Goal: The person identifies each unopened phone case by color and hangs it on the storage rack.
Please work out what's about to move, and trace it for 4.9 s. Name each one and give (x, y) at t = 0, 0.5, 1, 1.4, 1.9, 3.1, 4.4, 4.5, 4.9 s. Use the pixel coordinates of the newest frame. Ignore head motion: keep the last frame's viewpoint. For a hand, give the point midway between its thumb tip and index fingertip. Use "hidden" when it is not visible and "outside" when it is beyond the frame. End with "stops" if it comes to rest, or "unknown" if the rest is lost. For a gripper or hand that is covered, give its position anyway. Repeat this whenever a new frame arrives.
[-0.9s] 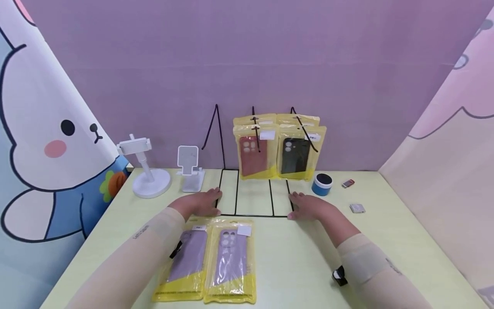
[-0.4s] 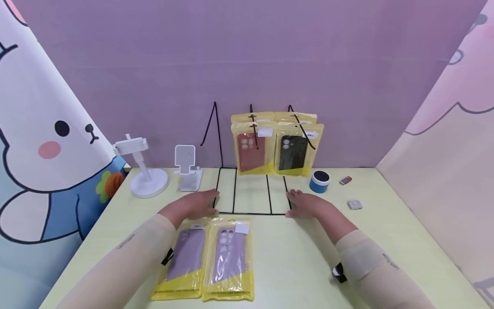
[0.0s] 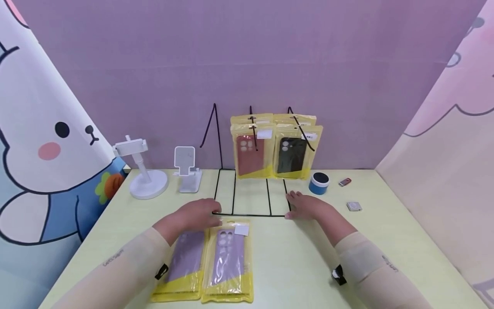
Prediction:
purple phone case in yellow pouch: (228, 260) (228, 260) (230, 261) (234, 256) (229, 214) (206, 172) (213, 146) (213, 145) (214, 142)
left hand: (218, 219) (217, 225) (217, 221) (224, 213) (213, 189) (187, 147) (191, 125) stops

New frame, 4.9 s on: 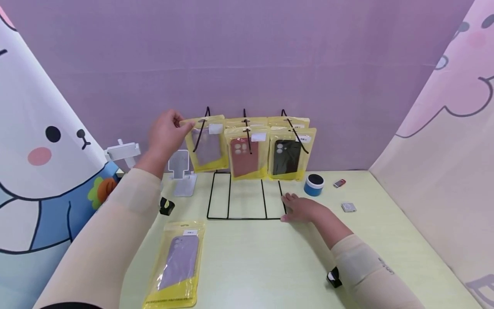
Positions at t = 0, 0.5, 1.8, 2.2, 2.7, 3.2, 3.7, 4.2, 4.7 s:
purple phone case in yellow pouch: (178, 264) (178, 264) (181, 271) (184, 275) (189, 262) (194, 213) (199, 183) (200, 177) (201, 167)
left hand: (186, 124) (176, 126) (173, 235) (174, 236) (183, 218) (183, 191) (185, 156) (185, 151) (183, 145)

